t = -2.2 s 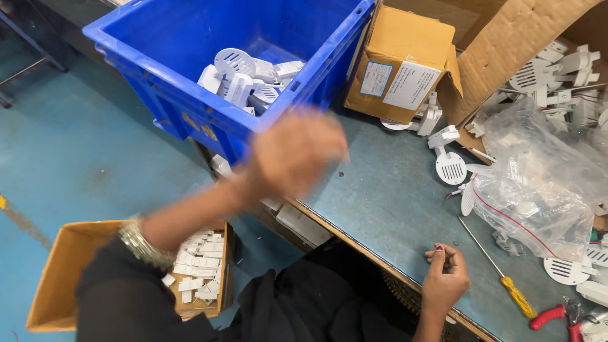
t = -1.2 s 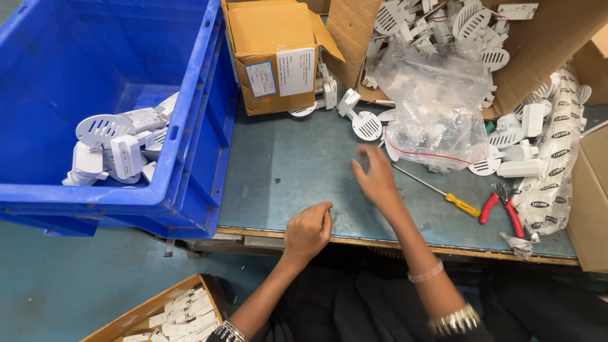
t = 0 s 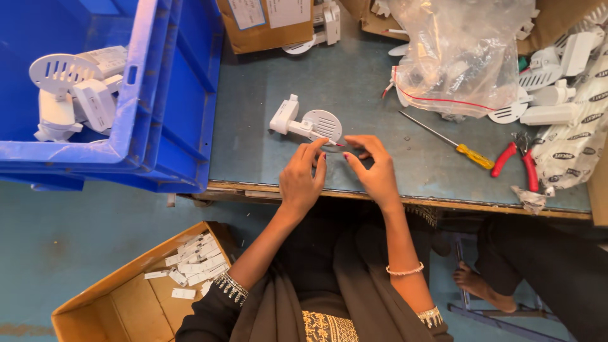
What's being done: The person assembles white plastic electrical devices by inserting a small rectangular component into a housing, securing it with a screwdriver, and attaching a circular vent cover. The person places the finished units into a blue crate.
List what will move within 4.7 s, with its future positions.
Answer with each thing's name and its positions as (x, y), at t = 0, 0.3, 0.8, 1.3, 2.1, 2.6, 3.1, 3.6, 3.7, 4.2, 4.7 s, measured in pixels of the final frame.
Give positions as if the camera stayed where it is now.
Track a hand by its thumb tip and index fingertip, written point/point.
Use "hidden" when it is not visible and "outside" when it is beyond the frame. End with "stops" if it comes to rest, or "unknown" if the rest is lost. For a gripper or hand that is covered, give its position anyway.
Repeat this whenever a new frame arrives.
white housing with round vent plate: (304, 124) (300, 130) (298, 138) (298, 135) (301, 140) (302, 142) (306, 145) (305, 144) stops
left hand: (324, 157)/(325, 139) (329, 154)/(330, 142) (331, 155)/(330, 147) (333, 154)/(331, 148) (336, 158)/(333, 151) stops
right hand: (345, 156)/(346, 142) (342, 154)/(341, 149) (345, 157)/(345, 155) (342, 161)/(343, 157) (352, 154)/(348, 149) (346, 159)/(345, 154) (347, 160)/(349, 157) (567, 7)/outside (517, 10)/outside (489, 33)/(509, 16) (569, 13)/outside

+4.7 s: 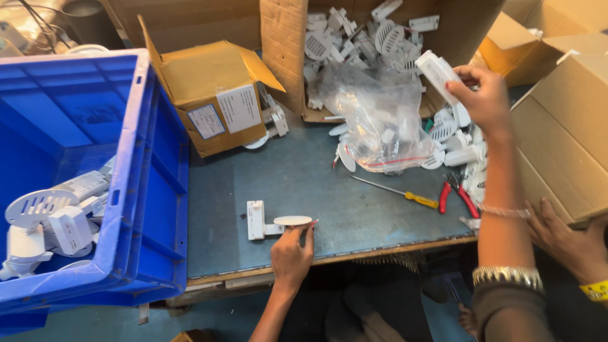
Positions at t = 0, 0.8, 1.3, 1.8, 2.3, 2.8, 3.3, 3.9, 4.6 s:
white housing with round vent plate: (275, 224) (273, 225) (280, 222) (287, 220) (288, 221) (288, 221) (289, 222) (290, 221) (292, 216)
white rectangular driver module: (442, 80) (351, 227) stops
yellow-handled screwdriver: (397, 192) (399, 192) (497, 186) (410, 203) (404, 209) (391, 210) (384, 210) (373, 207) (378, 208)
left hand: (311, 228)/(308, 222) (312, 232)/(310, 227) (323, 223)/(321, 220) (329, 228)/(328, 223) stops
right hand: (444, 90)/(445, 80) (416, 203)/(420, 186) (510, 170)/(504, 168) (477, 180)/(438, 210) (466, 184)/(427, 215) (442, 178)/(417, 215) (431, 174)/(412, 211) (402, 169)/(398, 203) (417, 170)/(404, 207)

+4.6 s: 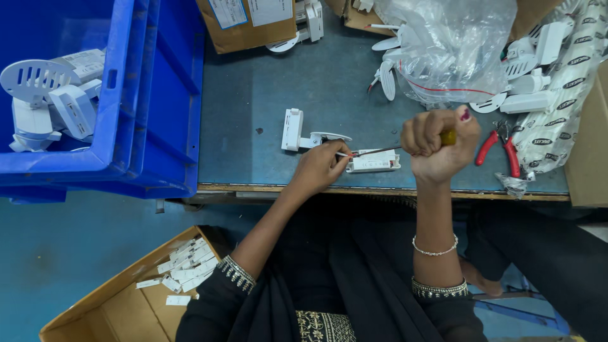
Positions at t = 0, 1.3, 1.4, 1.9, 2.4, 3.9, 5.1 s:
white housing with round vent plate: (310, 139) (311, 140) (310, 140) (311, 140) (311, 139) (319, 127) (321, 122)
yellow-handled screwdriver: (409, 145) (403, 140) (400, 139) (398, 140) (397, 138) (400, 140) (435, 147)
right hand: (474, 108)/(440, 150) (467, 101)/(440, 146) (462, 99)/(435, 141) (461, 100)/(440, 147) (455, 98)/(435, 144) (443, 100)/(430, 136) (503, 121)/(467, 151)

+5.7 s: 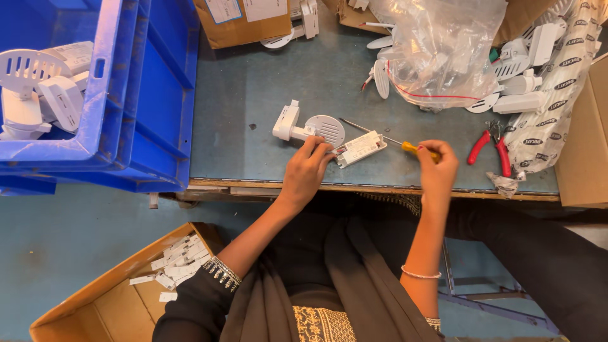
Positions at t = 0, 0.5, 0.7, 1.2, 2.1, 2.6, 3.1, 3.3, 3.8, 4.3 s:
small white terminal cover: hidden hidden hidden hidden (382, 138) (367, 140) (362, 141) (366, 137) (352, 147) (350, 149)
left hand: (333, 156)/(330, 147) (333, 155)/(330, 147) (334, 155)/(332, 150) (331, 155)/(331, 147) (335, 155)/(333, 147) (336, 155)/(336, 136) stops
right hand: (423, 147)/(426, 141) (355, 167)/(363, 142) (355, 170)/(366, 149) (430, 113)/(446, 103) (384, 147)/(382, 133) (368, 147)/(365, 132) (362, 151)/(358, 131) (368, 149)/(364, 129) (352, 157)/(350, 138) (350, 160)/(348, 143)

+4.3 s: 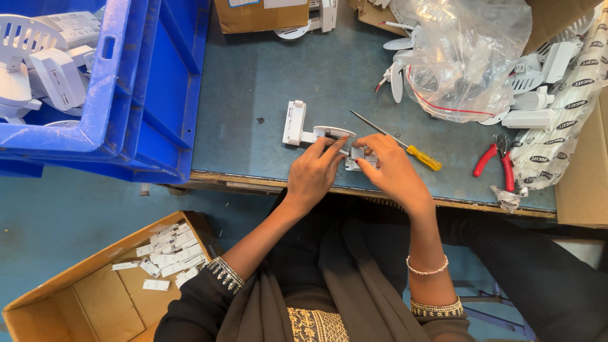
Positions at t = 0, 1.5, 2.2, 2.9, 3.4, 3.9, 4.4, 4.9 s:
white housing with round vent plate: (312, 131) (315, 129) (313, 120) (316, 124) (299, 109) outside (75, 59) (89, 67)
white rectangular driver module: (363, 160) (363, 160) (363, 143) (363, 147) outside outside (115, 20) (123, 14)
small white terminal cover: (357, 152) (354, 158) (351, 145) (354, 148) (302, 38) hidden hidden hidden
left hand: (344, 157)/(343, 137) (347, 167)/(348, 148) (344, 154)/(343, 139) (352, 157)/(346, 141) (303, 41)/(297, 59) outside (101, 41)/(66, 36) (133, 84)/(87, 50)
right hand: (356, 162)/(356, 145) (351, 171)/(356, 151) (348, 156)/(353, 139) (359, 160)/(361, 143) (413, 145)/(400, 143) (394, 144)/(384, 147) (390, 145)/(380, 148) (389, 146)/(382, 148)

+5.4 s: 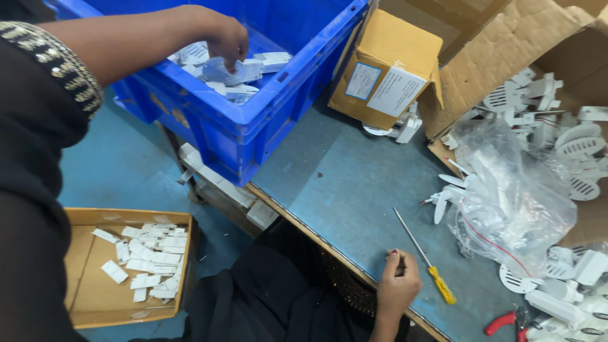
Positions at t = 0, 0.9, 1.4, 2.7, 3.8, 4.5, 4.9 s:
white housing with round vent plate: (229, 72) (224, 80) (224, 80) (224, 85) (229, 87) (231, 83) (234, 71)
left hand: (237, 82)/(244, 70) (236, 87)/(232, 72) (225, 85)/(214, 79) (216, 88)/(224, 93) (235, 93)/(221, 85) (242, 82)/(230, 73) (248, 66)/(238, 59)

